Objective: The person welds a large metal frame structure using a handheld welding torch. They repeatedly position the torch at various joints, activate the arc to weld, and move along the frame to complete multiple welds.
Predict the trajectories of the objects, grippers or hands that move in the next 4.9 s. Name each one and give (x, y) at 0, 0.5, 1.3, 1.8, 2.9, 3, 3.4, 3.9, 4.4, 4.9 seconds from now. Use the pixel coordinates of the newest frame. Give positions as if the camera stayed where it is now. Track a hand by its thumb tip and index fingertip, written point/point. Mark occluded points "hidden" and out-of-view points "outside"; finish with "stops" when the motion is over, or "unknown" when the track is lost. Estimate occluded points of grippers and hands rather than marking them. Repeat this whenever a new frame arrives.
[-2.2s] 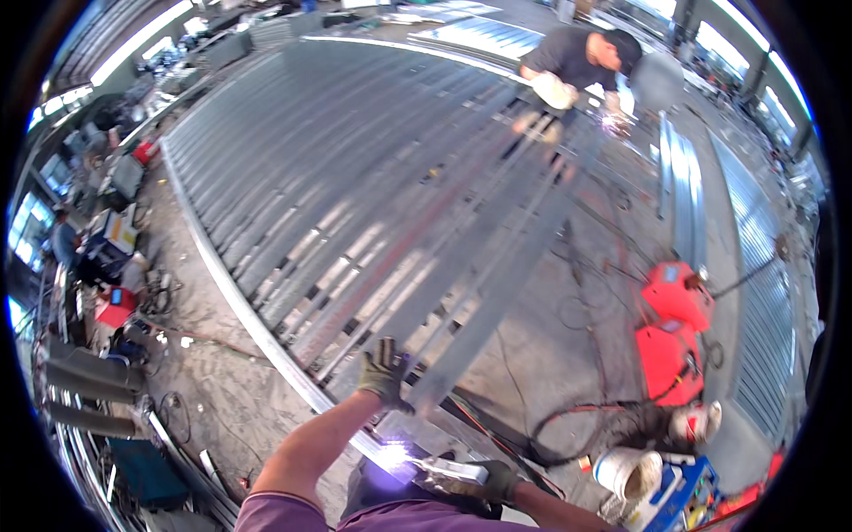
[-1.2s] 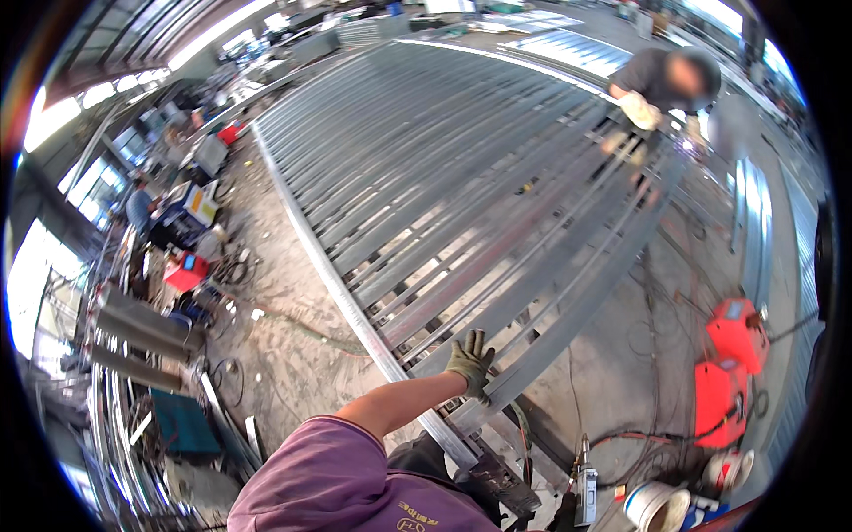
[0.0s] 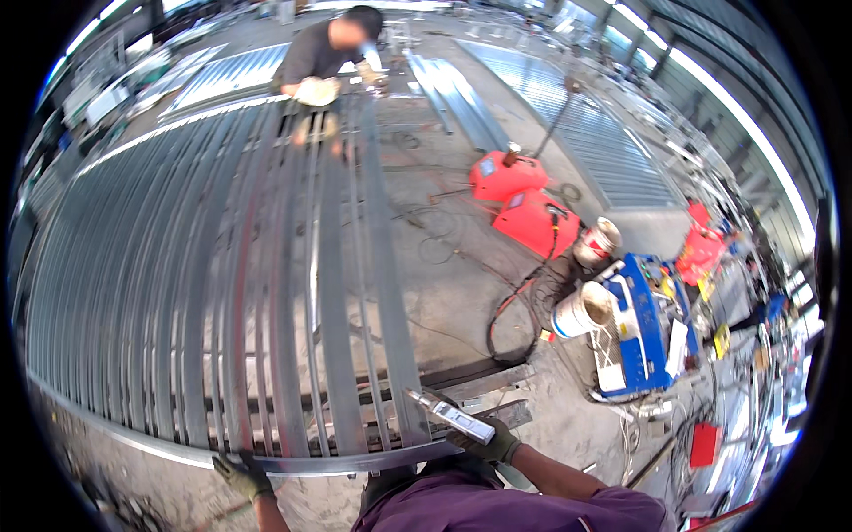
left hand: (239, 453)/(219, 452) (255, 444)/(238, 443) (245, 436)/(226, 435) (253, 434)/(235, 432) (254, 430)/(236, 428) (253, 431)/(233, 430) stops
right hand: (470, 415)/(451, 419) (463, 427)/(449, 422) (437, 432)/(442, 419) (439, 427)/(447, 413) (459, 410)/(457, 405) (449, 417)/(453, 411) (440, 426)/(449, 417) stops

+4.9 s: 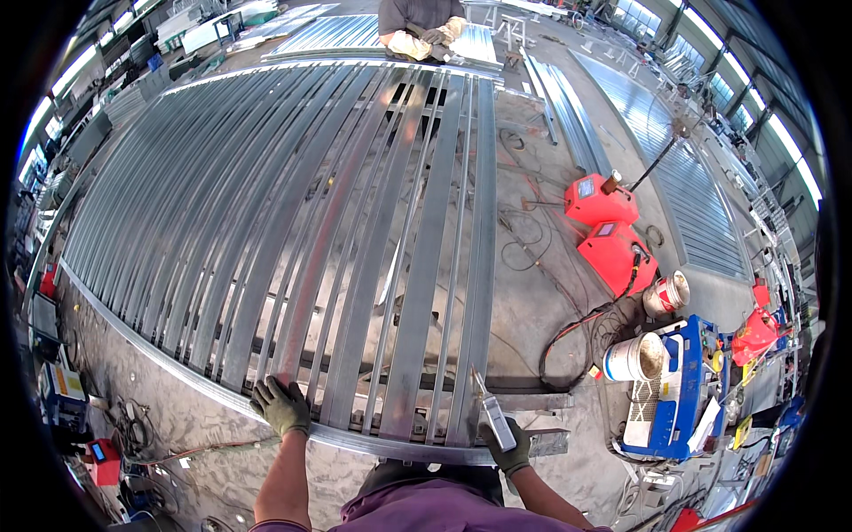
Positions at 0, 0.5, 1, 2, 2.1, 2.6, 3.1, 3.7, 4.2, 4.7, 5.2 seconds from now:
white handheld welding torch: (498, 422) (498, 422) (500, 421) (533, 357) (534, 351) (489, 372) (444, 402) (427, 405) stops
right hand: (482, 431)/(495, 425) (484, 432)/(495, 425) (506, 425)/(500, 418) (516, 380)/(514, 382) (519, 375)/(518, 380) (492, 387)/(487, 387) (445, 417)/(448, 416) (438, 419)/(452, 422) (431, 421)/(453, 422) (433, 423)/(453, 423) (442, 422)/(449, 425)

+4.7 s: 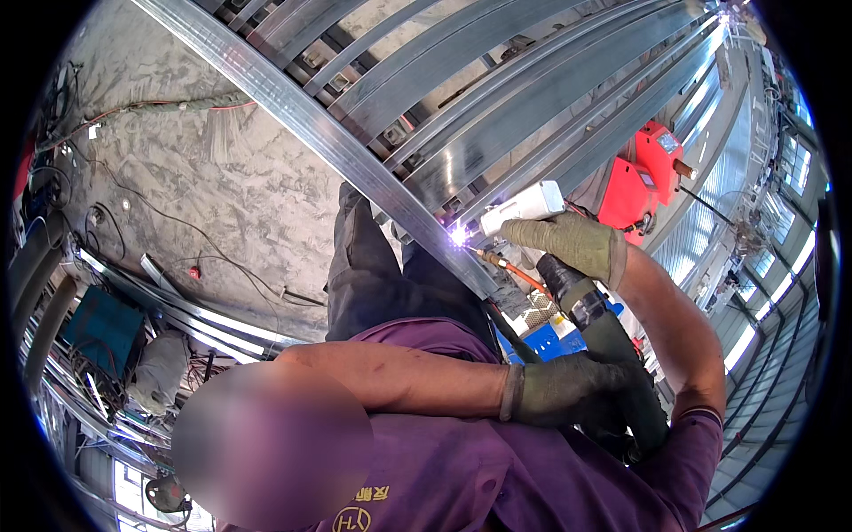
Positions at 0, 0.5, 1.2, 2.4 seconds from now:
white handheld welding torch: (523, 209) (527, 211) (567, 215) (596, 264)
left hand: (632, 372)/(652, 392) (636, 377)/(654, 393) (639, 411)/(641, 426) (532, 148)/(554, 91)
right hand: (509, 232)/(503, 234) (516, 238)/(502, 236) (556, 241)/(536, 229) (583, 282)/(581, 269)

